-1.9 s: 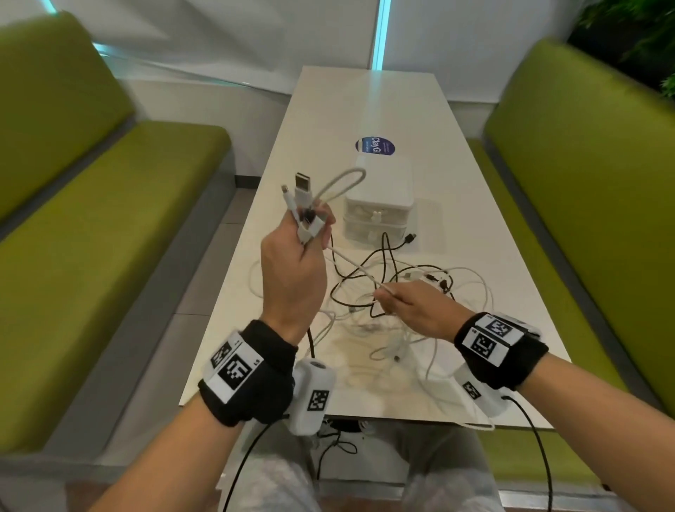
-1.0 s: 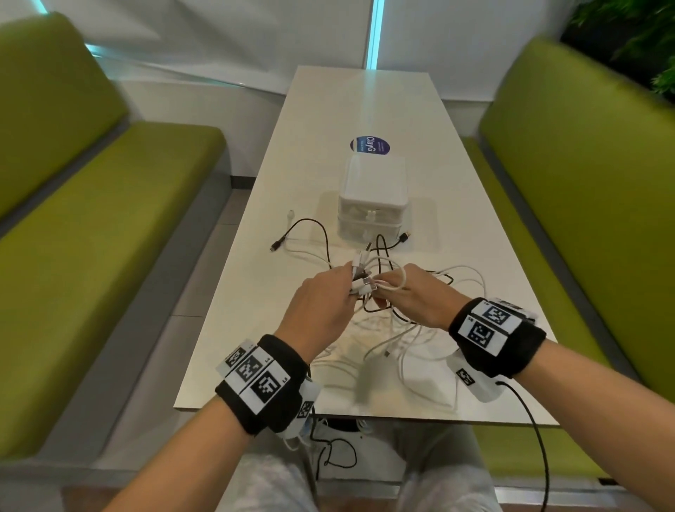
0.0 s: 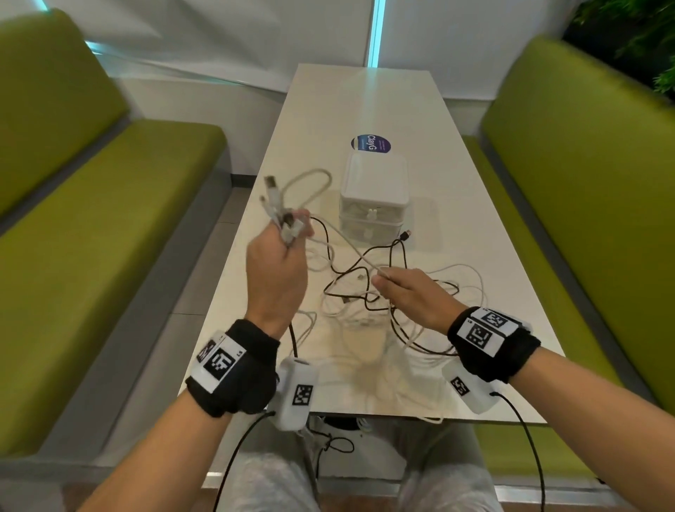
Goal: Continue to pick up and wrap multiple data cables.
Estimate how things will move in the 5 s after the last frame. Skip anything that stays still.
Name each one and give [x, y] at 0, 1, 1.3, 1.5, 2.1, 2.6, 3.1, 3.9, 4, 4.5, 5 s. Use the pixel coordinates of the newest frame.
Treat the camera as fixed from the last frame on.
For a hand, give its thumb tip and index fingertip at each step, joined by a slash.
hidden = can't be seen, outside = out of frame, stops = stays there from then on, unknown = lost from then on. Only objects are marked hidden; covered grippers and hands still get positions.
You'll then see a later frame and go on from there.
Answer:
bundle of data cables: [287, 224] [341, 293] [341, 290] [340, 284] [323, 270] [306, 262] [290, 263] [318, 280] [310, 275] [293, 262] [318, 254]
white data cable: [353, 251] [385, 304] [384, 310] [367, 316] [351, 300] [393, 302] [388, 324] [336, 364] [329, 360] [336, 360] [337, 365]
left hand: [301, 213]/[316, 233] [369, 294]/[358, 328] [359, 287]/[373, 308] [362, 279]/[373, 306] [342, 261]/[356, 276] [321, 246]/[357, 266] [295, 233]/[345, 249] [337, 255]/[381, 279] [322, 252]/[367, 280] [309, 236]/[355, 285] [340, 229]/[373, 286]
right hand: [372, 278]/[392, 298] [379, 362]/[352, 330] [374, 329]/[355, 318] [369, 361]/[341, 344] [350, 323]/[344, 319] [384, 313]/[392, 337] [385, 333]/[391, 351] [324, 375]/[329, 370] [324, 370]/[342, 379] [324, 377]/[313, 361] [326, 397]/[317, 377]

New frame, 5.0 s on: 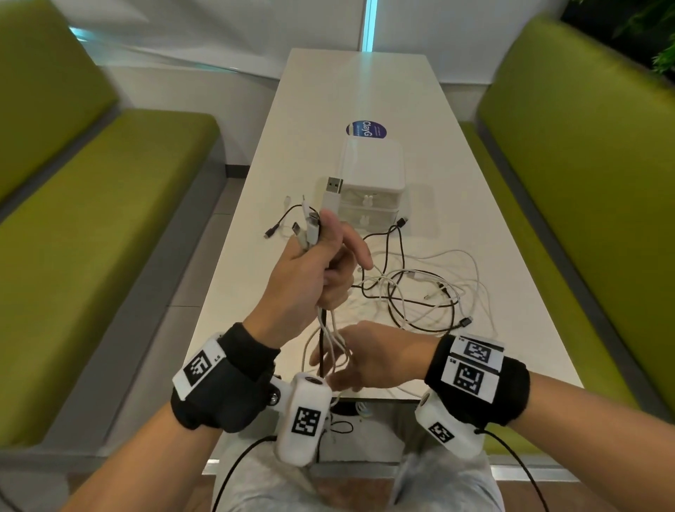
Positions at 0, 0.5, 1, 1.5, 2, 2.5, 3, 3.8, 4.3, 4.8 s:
bundle of data cables: [311, 236] [339, 252] [362, 258] [356, 262] [353, 264] [360, 253] [338, 254] [344, 259] [358, 263] [290, 229]
white data cable: [333, 348] [352, 339] [361, 342] [358, 353] [356, 355] hidden hidden hidden hidden hidden
black data cable: [406, 296] [416, 297] [417, 289] [407, 293] [400, 280] [389, 270] [383, 315] [382, 279] [377, 290] [357, 263]
left hand: [334, 211]/[368, 268] [364, 240]/[371, 294] [383, 247]/[390, 298] [381, 251]/[386, 303] [376, 251]/[382, 302] [379, 238]/[400, 262] [358, 232]/[361, 270] [365, 249]/[356, 279] [376, 251]/[393, 275] [312, 217]/[334, 238]
right hand: [323, 381]/[315, 362] [460, 308]/[449, 318] [446, 299]/[437, 294] [436, 315]/[434, 315] [426, 281]/[413, 270] [400, 248]/[388, 226] [361, 291]/[361, 305] [392, 281]/[421, 296] [373, 269]/[402, 296] [382, 283]/[409, 303]

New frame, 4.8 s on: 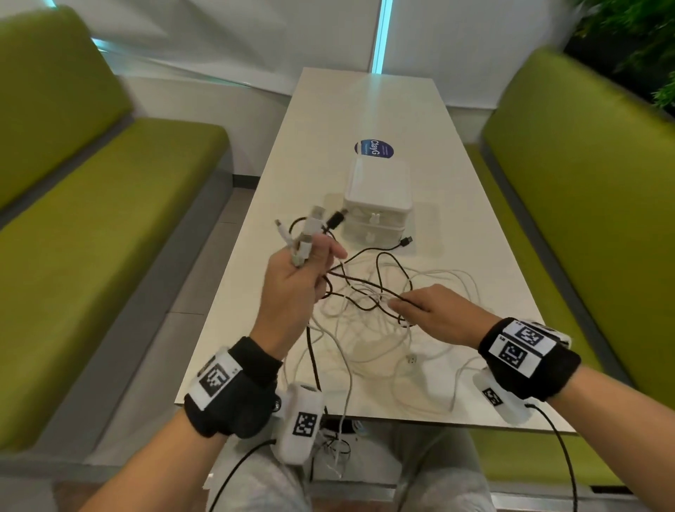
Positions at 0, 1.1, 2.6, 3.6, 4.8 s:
bundle of data cables: [303, 246] [320, 265] [358, 278] [328, 273] [293, 263]
black data cable: [371, 285] [372, 278] [396, 295] [320, 351] [393, 284]
left hand: [325, 236]/[345, 257] [337, 255]/[340, 263] [383, 276]/[356, 302] [349, 268]/[355, 229] [306, 243]/[327, 257]
right hand: [388, 301]/[414, 323] [379, 293]/[392, 310] [378, 276]/[387, 298] [360, 349]/[351, 352] [402, 308]/[392, 322]

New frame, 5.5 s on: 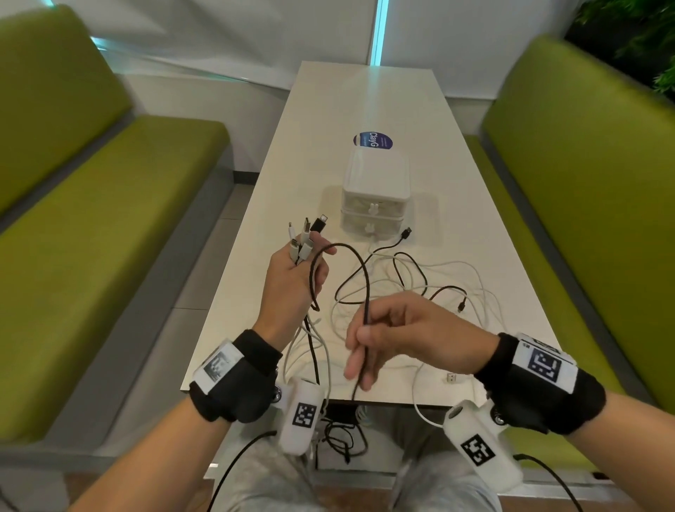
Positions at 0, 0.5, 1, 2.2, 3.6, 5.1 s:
bundle of data cables: [303, 248] [310, 253] [342, 261] [341, 261] [350, 263] [324, 272]
black data cable: [366, 296] [387, 340] [382, 373] [359, 378] [329, 374] [302, 376]
white data cable: [416, 396] [416, 396] [423, 374] [385, 335] [375, 293] [349, 308]
left hand: [317, 240]/[333, 253] [324, 235]/[344, 276] [363, 250]/[366, 288] [364, 241]/[376, 232] [361, 266]/[366, 267] [325, 281]/[316, 290]
right hand: [355, 334]/[347, 348] [441, 344]/[417, 356] [470, 395]/[465, 370] [361, 237]/[341, 216] [356, 255]/[363, 261] [382, 257]/[390, 285]

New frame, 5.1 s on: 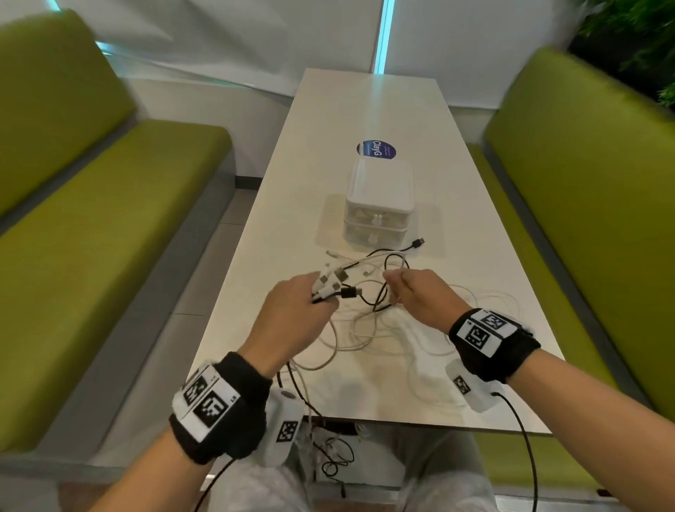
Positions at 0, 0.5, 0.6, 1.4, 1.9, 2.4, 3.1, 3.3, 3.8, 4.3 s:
bundle of data cables: [328, 287] [360, 290] [363, 292] [337, 279] [345, 291] [340, 286] [348, 284] [341, 282] [331, 283] [371, 306]
white data cable: [353, 327] [379, 339] [380, 339] [353, 369] [402, 338] [347, 421] [347, 401] hidden hidden hidden
black data cable: [388, 272] [388, 272] [388, 272] [388, 272] [388, 272] [413, 303] [420, 294] [420, 276] [399, 270] [384, 320]
left hand: [328, 296]/[319, 306] [367, 286]/[372, 290] [369, 289]/[371, 293] [355, 272]/[366, 295] [367, 291]/[369, 318] [366, 271]/[352, 325] [375, 274]/[376, 322] [364, 270]/[386, 274] [355, 273]/[366, 282] [380, 308]/[387, 318]
right hand: [386, 270]/[394, 299] [373, 299]/[388, 309] [375, 305]/[392, 313] [387, 409]/[374, 401] [410, 364]/[392, 369] [453, 300]/[459, 308] [465, 255]/[466, 260] [431, 250]/[435, 253] [357, 307]/[337, 285] [373, 349]/[400, 352]

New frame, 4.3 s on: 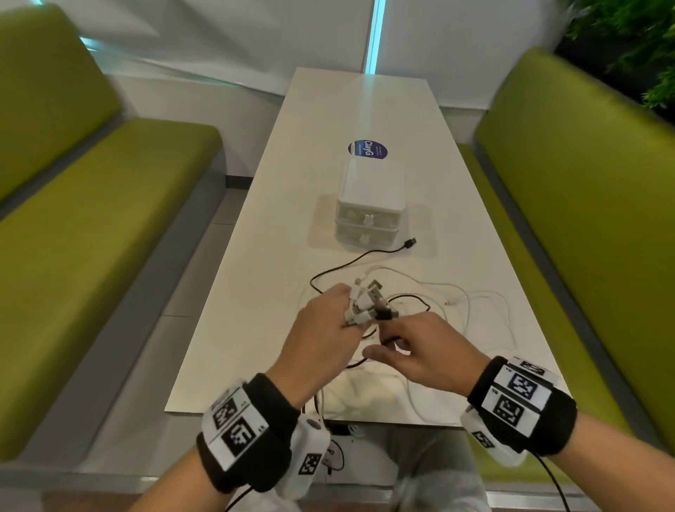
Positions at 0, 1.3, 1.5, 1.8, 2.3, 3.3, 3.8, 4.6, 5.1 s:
bundle of data cables: [363, 307] [380, 318] [375, 317] [268, 254] [365, 308] [302, 268] [339, 288] [308, 278] [331, 300]
black data cable: [374, 322] [359, 291] [373, 329] [368, 285] [356, 252] [370, 249] [377, 295] [423, 279] [389, 321]
left hand: [371, 309]/[379, 319] [367, 329]/[387, 280] [356, 324]/[369, 314] [296, 246]/[301, 245] [357, 309]/[372, 272] [310, 268]/[303, 287] [369, 291]/[374, 284] [345, 270]/[349, 280] [365, 303]/[360, 332]
right hand: [365, 351]/[392, 354] [388, 323]/[396, 328] [369, 330]/[386, 336] [386, 304]/[413, 328] [375, 292]/[393, 309] [390, 298]/[412, 326] [378, 322]/[387, 330] [390, 342]/[389, 349] [406, 346]/[390, 352]

